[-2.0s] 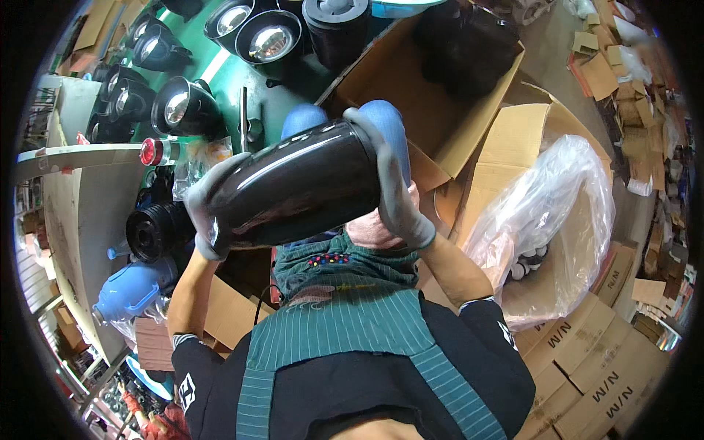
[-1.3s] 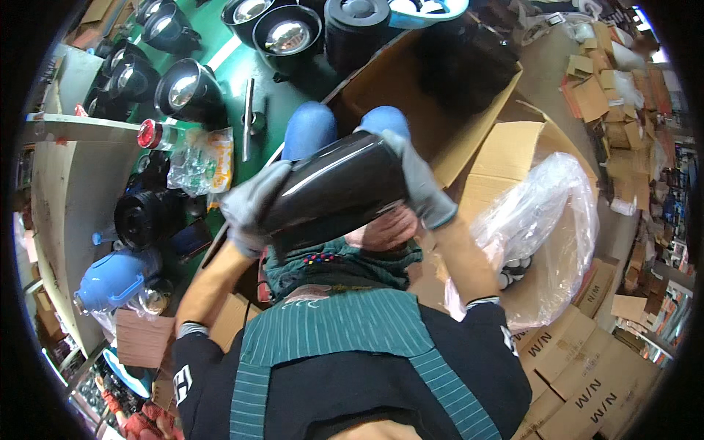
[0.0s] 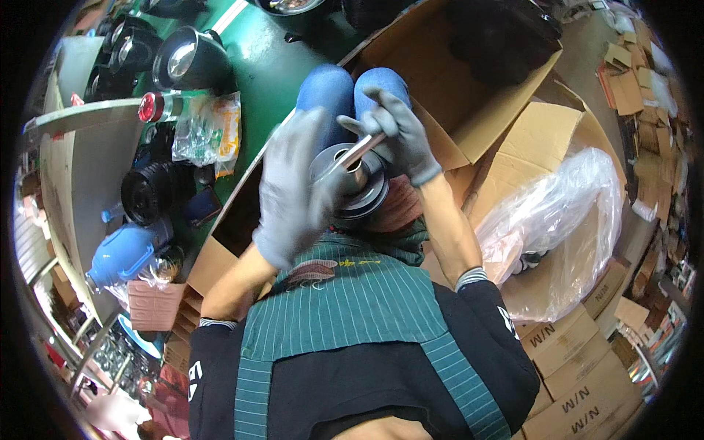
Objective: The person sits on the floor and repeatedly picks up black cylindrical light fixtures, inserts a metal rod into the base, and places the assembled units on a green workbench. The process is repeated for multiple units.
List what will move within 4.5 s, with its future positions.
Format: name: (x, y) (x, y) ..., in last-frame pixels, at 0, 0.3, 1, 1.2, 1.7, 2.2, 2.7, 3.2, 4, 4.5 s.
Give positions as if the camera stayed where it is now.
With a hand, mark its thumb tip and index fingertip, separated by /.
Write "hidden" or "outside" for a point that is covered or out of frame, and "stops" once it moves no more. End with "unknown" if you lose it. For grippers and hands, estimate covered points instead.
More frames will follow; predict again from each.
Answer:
black thermos jug: (350, 192) (350, 192) (350, 192) (350, 192) (350, 192) (350, 192) (350, 192) (348, 199) outside outside
metal T-handle wrench: (354, 157) (335, 172) (328, 196) (325, 185) (319, 156) (338, 182) (339, 170) (249, 83) (248, 90) (248, 90)
left hand: (330, 163)/(315, 110) (360, 96)/(384, 118) (291, 141)/(287, 129) (328, 187)/(314, 183) (341, 190)/(299, 200) (340, 198)/(308, 197) (319, 165)/(302, 153) (253, 98)/(245, 105) outside outside
right hand: (392, 100)/(362, 97) (358, 275)/(376, 265) (394, 90)/(322, 78) (367, 85)/(299, 77) (333, 73)/(308, 89) (398, 106)/(407, 141) (410, 185)/(402, 151) (359, 241)/(369, 183) (421, 112)/(396, 97) (455, 134)/(416, 127)

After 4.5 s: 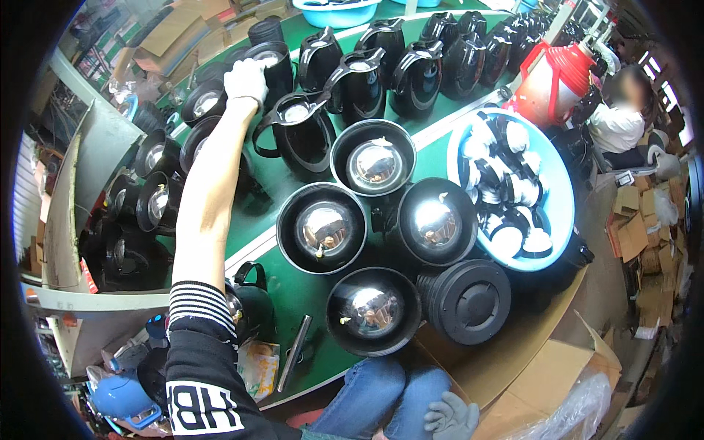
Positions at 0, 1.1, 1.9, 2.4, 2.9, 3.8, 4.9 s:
black thermos jug: (271, 69) outside (310, 373) (332, 408) (354, 433) outside (383, 433)
round black base cap: (475, 301) (475, 301) (464, 299) outside outside outside (445, 428)
left hand: (253, 74)/(256, 67) (274, 435)/(265, 413) (310, 395)/(316, 371) (324, 419)/(333, 390) (326, 439)/(338, 412) outside outside
right hand: (474, 402)/(442, 392) outside (429, 320)/(486, 265) outside outside outside/(407, 434) outside/(431, 416)

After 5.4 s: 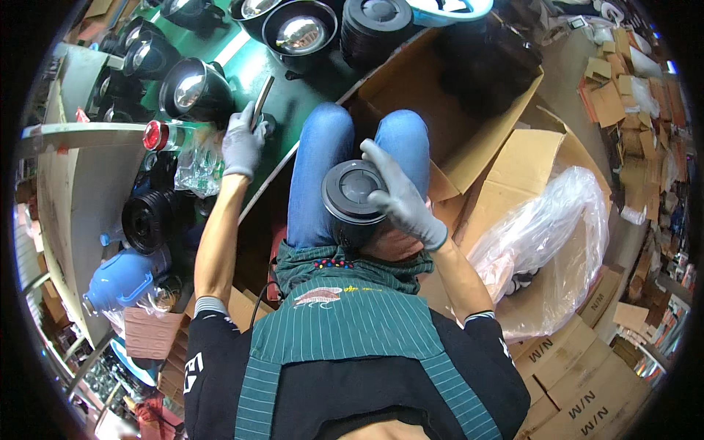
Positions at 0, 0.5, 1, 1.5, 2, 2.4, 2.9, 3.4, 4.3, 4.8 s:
metal T-handle wrench: (260, 108) (369, 173) (348, 199) (346, 217) (355, 211) (340, 208) (338, 182) (342, 221) (261, 115) (261, 115)
black thermos jug: (355, 209) (346, 228) (346, 228) (346, 228) (346, 228) (346, 228) (346, 228) (346, 228) (352, 190) outside
round black base cap: (356, 188) (342, 221) (342, 221) (342, 221) (342, 221) (342, 221) (342, 221) (342, 221) (417, 161) outside
left hand: (265, 125)/(252, 103) (378, 230)/(371, 161) (318, 190)/(296, 141) (296, 151)/(326, 147) (444, 157)/(449, 172) (333, 209)/(314, 192) (349, 213)/(312, 212) (329, 209)/(309, 191) (266, 169)/(243, 147) outside
right hand: (374, 200)/(368, 143) (386, 115)/(358, 109) (392, 138)/(363, 135) (402, 213)/(383, 218) (296, 290)/(302, 268) (393, 117)/(331, 110) (386, 130)/(364, 123) (401, 238)/(394, 254) (406, 227)/(419, 151) (371, 54)/(317, 47)

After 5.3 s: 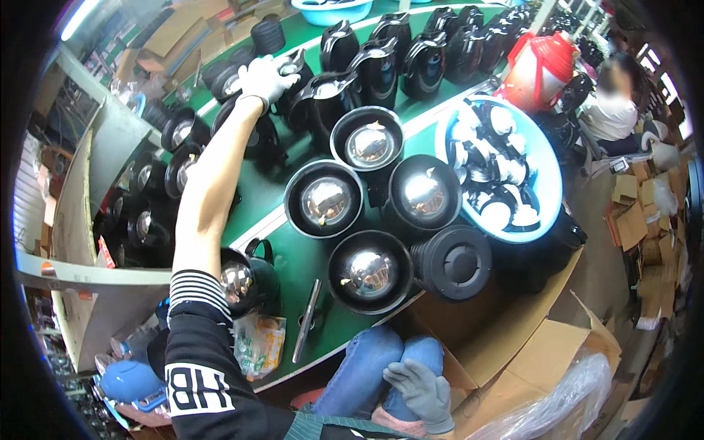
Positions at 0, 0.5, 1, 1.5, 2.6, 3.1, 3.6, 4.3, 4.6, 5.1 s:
black thermos jug: (251, 130) (228, 142) (290, 436) (317, 414) (355, 423) (343, 405) outside outside outside (383, 439)
round black base cap: (459, 262) (459, 262) (459, 262) (459, 262) outside (411, 400) outside outside outside (387, 426)
left hand: (290, 75)/(281, 57) (223, 172)/(221, 152) (243, 435)/outside (315, 397)/(322, 379) (337, 410)/(357, 387) (283, 386)/(305, 368) (267, 388)/(306, 385) (313, 426)/(317, 397) (274, 427)/(316, 384) (322, 364)/(319, 349)
right hand: (442, 377)/(405, 362) (398, 383)/(382, 361) (332, 436)/outside outside outside outside/(432, 402) outside/(430, 422) outside/(426, 403) (438, 438)/(433, 399) (380, 426)/(377, 393)

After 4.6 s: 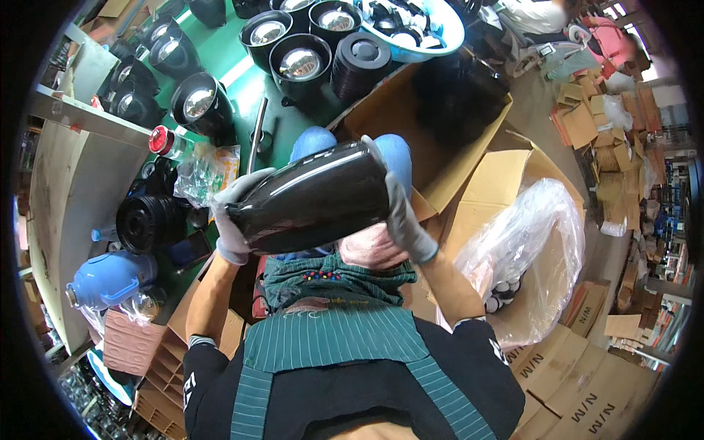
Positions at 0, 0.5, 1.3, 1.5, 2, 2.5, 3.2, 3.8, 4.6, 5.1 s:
metal T-handle wrench: (259, 137) (259, 137) (360, 192) (361, 202) (357, 227) (312, 224) (245, 143) (248, 141) stops
black thermos jug: (310, 199) (340, 225) (369, 218) (369, 218) (369, 218) (369, 218) (302, 246) (262, 118) (237, 30) hidden
round black base cap: (380, 178) (339, 206) (370, 207) (370, 207) (370, 207) (370, 207) (297, 238) (311, 53) hidden hidden
black thermos jug: (202, 3) (202, 3) (202, 3) (202, 3) (202, 3) (202, 3) (202, 3) (202, 3) outside outside
left hand: (223, 193)/(265, 172) (273, 177)/(268, 155) (371, 230)/(368, 173) (368, 226)/(368, 175) (408, 180)/(398, 196) (329, 122)/(345, 159) (254, 155)/(249, 159) (244, 167)/(211, 133) outside outside
right hand: (387, 178)/(370, 143) (337, 226)/(325, 185) (374, 156)/(352, 158) (371, 161)/(359, 166) (347, 316)/(357, 307) (392, 263)/(375, 224) (314, 276)/(306, 220) (343, 88)/(310, 83) (393, 153)/(363, 152) (327, 131)/(321, 117)

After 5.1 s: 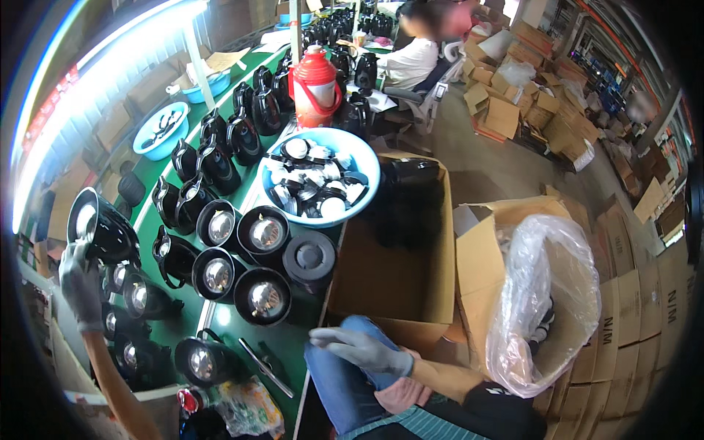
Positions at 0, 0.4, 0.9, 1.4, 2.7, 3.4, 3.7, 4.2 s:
black thermos jug: (103, 229) (326, 439) (363, 410) (311, 400) (368, 425) (370, 429) (345, 428) outside
round black base cap: (310, 255) (310, 255) (310, 255) (305, 258) (400, 396) (398, 374) (389, 377) (390, 406)
left hand: (91, 260)/(86, 243) (282, 439)/(282, 430) (334, 421)/(303, 401) (315, 403)/(307, 383) (341, 423)/(337, 398) (315, 424)/(298, 408) (295, 425)/(299, 412) (302, 416)/(305, 403)
right hand: (327, 348)/(312, 334) (334, 416)/(306, 414) (403, 395)/(393, 368) (310, 287)/(311, 231) (415, 427)/(390, 394) (413, 389)/(374, 356) (413, 408)/(385, 353) (417, 431)/(375, 381)

